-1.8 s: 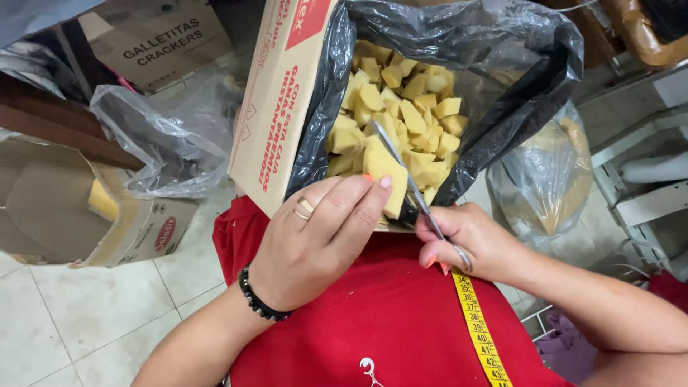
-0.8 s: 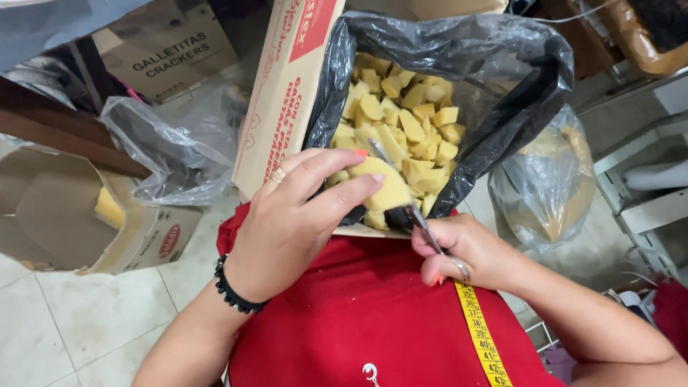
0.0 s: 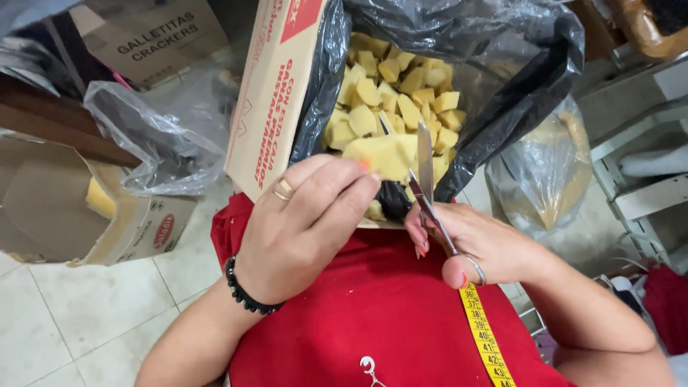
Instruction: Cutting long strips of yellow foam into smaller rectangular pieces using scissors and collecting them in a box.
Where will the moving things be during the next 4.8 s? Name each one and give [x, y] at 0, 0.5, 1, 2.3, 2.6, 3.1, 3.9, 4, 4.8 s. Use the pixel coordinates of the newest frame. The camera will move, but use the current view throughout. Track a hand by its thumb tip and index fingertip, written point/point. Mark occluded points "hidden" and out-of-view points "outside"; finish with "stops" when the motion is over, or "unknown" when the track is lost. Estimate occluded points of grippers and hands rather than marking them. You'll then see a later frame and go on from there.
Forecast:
metal scissors: [427, 204] [421, 199] [438, 201] [407, 188] [404, 193] [433, 200] [444, 189] [444, 189] [448, 204]
short yellow foam piece: [384, 157] [374, 161] [368, 138] [378, 140] [374, 139] [381, 145] [378, 157] [378, 162] [369, 181]
left hand: [355, 189]/[371, 178] [338, 174]/[366, 163] [347, 177]/[358, 157] [365, 189]/[380, 168] [359, 177]/[372, 161] [335, 165]/[360, 160] [353, 174]/[358, 166] [355, 178]/[352, 167] [354, 190]/[350, 198]
right hand: [462, 272]/[424, 245] [419, 264]/[441, 244] [448, 232]/[445, 248] [417, 264]/[415, 243] [396, 254]/[421, 245] [464, 271]/[443, 242] [474, 254]/[469, 231] [477, 274]/[463, 234] [462, 273]/[481, 244]

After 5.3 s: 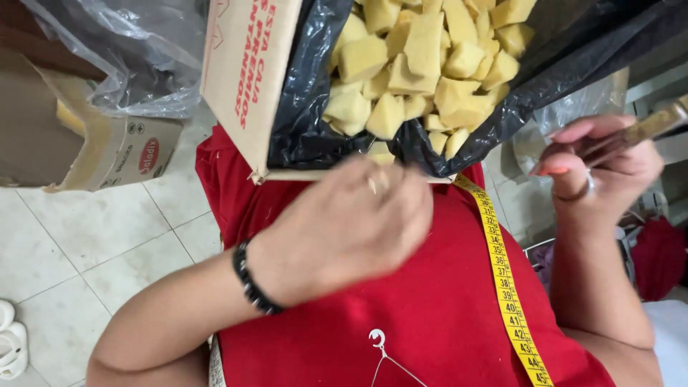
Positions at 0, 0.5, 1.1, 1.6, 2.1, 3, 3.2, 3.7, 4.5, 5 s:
metal scissors: [629, 135] [609, 115] [576, 87] [595, 137] [610, 118] [613, 138] outside outside outside outside
cardboard box with red print: [387, 65] [387, 65] [423, 7] [386, 50] [415, 26] outside outside outside outside outside
black plastic bag of foam chunks: [451, 65] [451, 65] [503, 8] [497, 68] [499, 30] [463, 21] [455, 19] [455, 19] outside [432, 94]
left hand: [411, 189]/[425, 183] [399, 223]/[425, 191] [494, 72]/[473, 90] [481, 67]/[463, 88] [415, 172]/[412, 189] [460, 22]/outside [455, 101]/[502, 3] [397, 153]/[457, 75] [74, 123]/[38, 104] unknown
right hand: [551, 164]/[561, 140] [566, 153]/[545, 138] [487, 127]/[525, 108] [513, 144]/[530, 181] [527, 134]/[519, 171] [532, 170]/[522, 176] [653, 132]/[609, 81] outside/[642, 7] outside/[575, 4] outside/[651, 36]

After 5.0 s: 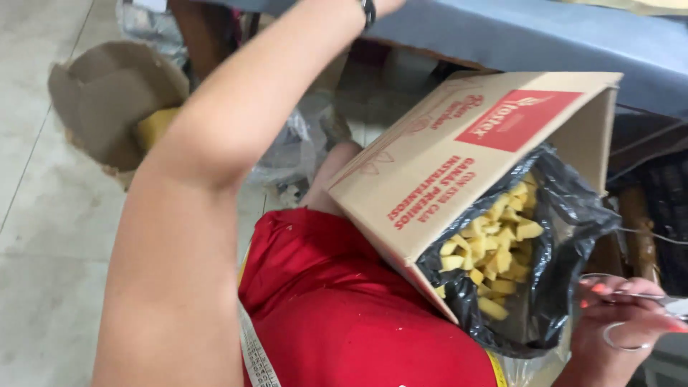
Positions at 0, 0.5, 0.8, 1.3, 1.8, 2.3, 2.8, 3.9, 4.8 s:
metal scissors: [664, 309] [687, 337] [638, 338] [592, 328] [577, 333] [553, 341] [550, 328] [549, 373] [579, 370]
long yellow foam strip: [634, 5] outside [516, 89] [619, 166] [616, 191] [593, 186] [586, 202] [600, 211] [564, 187]
right hand: [674, 334]/[623, 296] [666, 380]/[603, 338] outside/[542, 333] outside/[541, 337] [532, 375]/[546, 361] [515, 379]/[540, 372] [513, 379]/[521, 349] outside/[546, 368] outside/[538, 357]

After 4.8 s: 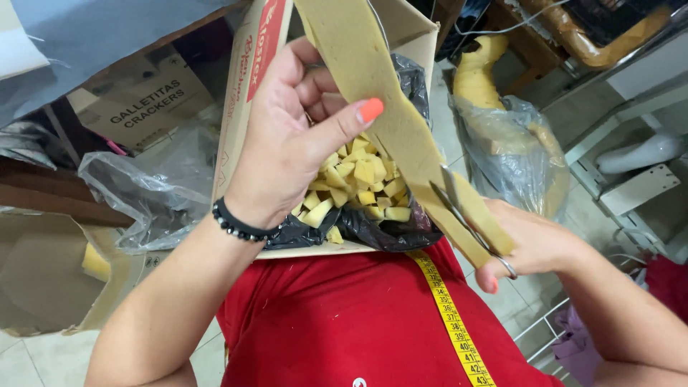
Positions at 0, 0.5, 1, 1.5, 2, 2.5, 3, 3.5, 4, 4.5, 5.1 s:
metal scissors: [464, 218] [468, 219] [456, 209] [459, 201] [477, 209] [475, 196] [462, 201] [447, 183] [437, 184] [436, 173] [422, 169]
long yellow foam strip: [360, 65] [350, 76] [351, 89] [356, 95] [367, 97] [369, 97] [373, 88] [356, 81] [334, 86] [334, 85] [317, 85]
left hand: [374, 110]/[346, 50] [365, 119]/[330, 52] [361, 114]/[305, 50] [366, 127]/[321, 60] [381, 140]/[344, 66] [379, 144]/[347, 63] [394, 164]/[369, 85] [396, 168]/[374, 95] [403, 187]/[366, 56] [321, 105]/[301, 43] [343, 139]/[320, 85]
right hand: [483, 285]/[442, 227] [464, 286]/[443, 214] [458, 273]/[465, 208] [446, 265]/[476, 228] [466, 270]/[474, 234] [461, 256]/[485, 222] [449, 266]/[431, 197] [444, 248]/[479, 218] [436, 244]/[454, 202] [444, 238]/[469, 203] [437, 245]/[457, 189]

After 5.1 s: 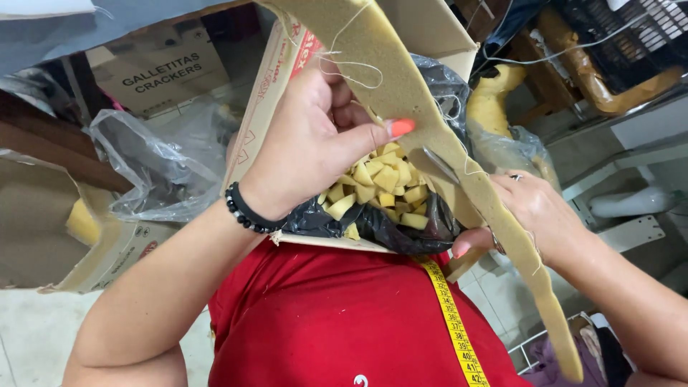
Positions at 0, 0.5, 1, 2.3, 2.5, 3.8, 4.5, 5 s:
metal scissors: [451, 177] [454, 185] [441, 169] [424, 169] [434, 177] [416, 165] [410, 165] [410, 179]
long yellow foam strip: [387, 75] [357, 66] [354, 86] [300, 95] [326, 97] [314, 105] [322, 109] [339, 117]
left hand: [401, 132]/[389, 75] [393, 118]/[387, 86] [397, 140]/[389, 122] [291, 84]/[301, 73] [321, 95]/[322, 80] [332, 130]/[350, 117] [343, 148]/[350, 121] [363, 160]/[367, 126]
right hand: [455, 253]/[482, 202] [464, 265]/[482, 217] [455, 253]/[482, 211] [448, 250]/[468, 216] [455, 256]/[473, 201] [448, 247]/[482, 207] [438, 244]/[454, 202] [432, 256]/[430, 193]

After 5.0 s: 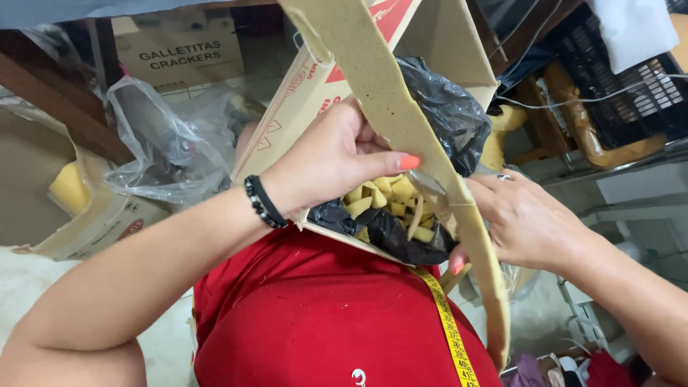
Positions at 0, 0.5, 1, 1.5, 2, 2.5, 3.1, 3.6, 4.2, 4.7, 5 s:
metal scissors: [435, 191] [435, 180] [412, 161] [416, 172] [411, 163] [400, 182] [415, 172] [436, 152] [429, 163] [414, 171] [417, 152]
long yellow foam strip: [398, 118] [387, 122] [411, 140] [427, 152] [434, 165] [435, 185] [432, 168] [438, 166] [432, 170] [439, 192] [441, 187]
left hand: [415, 162]/[419, 132] [406, 163]/[402, 98] [417, 179]/[404, 75] [370, 113]/[354, 57] [373, 129]/[369, 83] [401, 159]/[397, 97] [411, 165]/[405, 93] [395, 165]/[385, 90] [359, 119]/[343, 44] [381, 150]/[365, 69] [376, 145]/[367, 53]
right hand: [448, 267]/[452, 208] [443, 247]/[450, 225] [425, 241]/[450, 203] [435, 254]/[450, 213] [425, 247]/[458, 214] [419, 261]/[439, 198] [427, 257]/[430, 184] [431, 239]/[461, 214] [421, 239]/[454, 201] [421, 253]/[444, 185] [416, 234]/[446, 199]

